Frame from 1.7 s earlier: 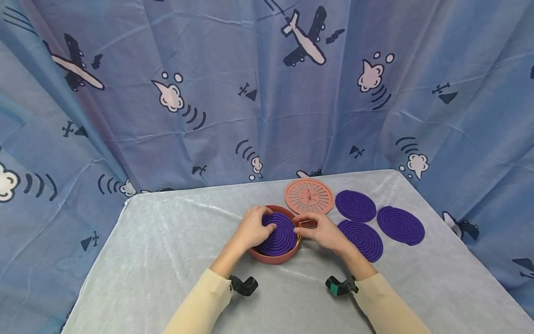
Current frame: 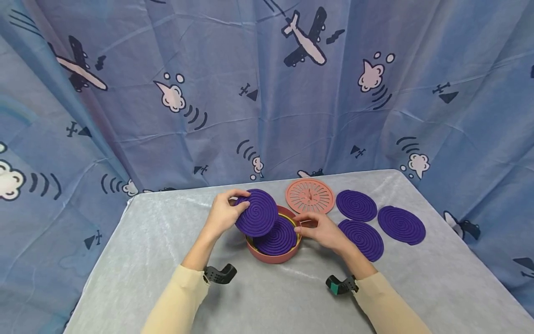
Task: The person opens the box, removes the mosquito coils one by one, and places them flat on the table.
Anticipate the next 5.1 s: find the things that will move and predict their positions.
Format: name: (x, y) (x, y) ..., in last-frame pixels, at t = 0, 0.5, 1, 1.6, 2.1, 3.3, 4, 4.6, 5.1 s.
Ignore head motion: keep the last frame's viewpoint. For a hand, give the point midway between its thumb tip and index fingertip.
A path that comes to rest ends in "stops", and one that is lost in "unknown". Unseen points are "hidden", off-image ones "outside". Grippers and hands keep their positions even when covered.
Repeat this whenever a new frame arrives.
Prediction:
purple spiral mosquito coil: (255, 212) (218, 205) (199, 210) (194, 218) stops
left hand: (259, 200) (222, 193) (200, 200) (195, 210) (190, 211) (237, 208) (268, 209) (286, 212) (286, 215)

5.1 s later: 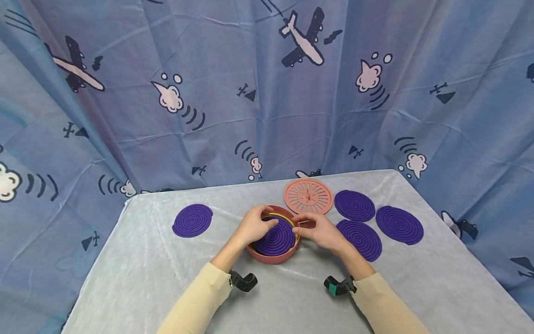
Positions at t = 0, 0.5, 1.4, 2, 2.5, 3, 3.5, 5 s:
purple spiral mosquito coil: (273, 236) (272, 236) (272, 236) (272, 236) (272, 236) (273, 235) (266, 222) (173, 209)
left hand: (285, 216) (285, 216) (282, 216) (283, 220) (281, 225) (280, 222) (271, 210) (174, 200)

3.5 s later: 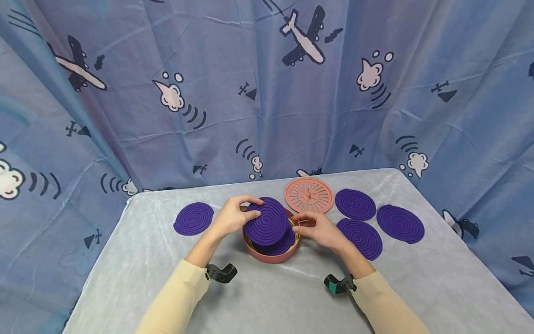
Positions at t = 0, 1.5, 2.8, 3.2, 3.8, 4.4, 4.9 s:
purple spiral mosquito coil: (266, 221) (174, 207) (152, 231) stops
left hand: (271, 209) (175, 198) (150, 229) (146, 228) (185, 213) (221, 209) (247, 209)

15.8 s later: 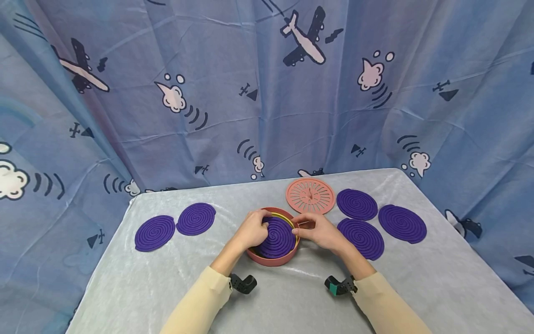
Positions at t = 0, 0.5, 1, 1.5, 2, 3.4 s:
purple spiral mosquito coil: (274, 237) (274, 236) (271, 237) (271, 237) (270, 231) (196, 249)
left hand: (279, 218) (278, 218) (278, 217) (279, 218) (275, 213) (199, 236)

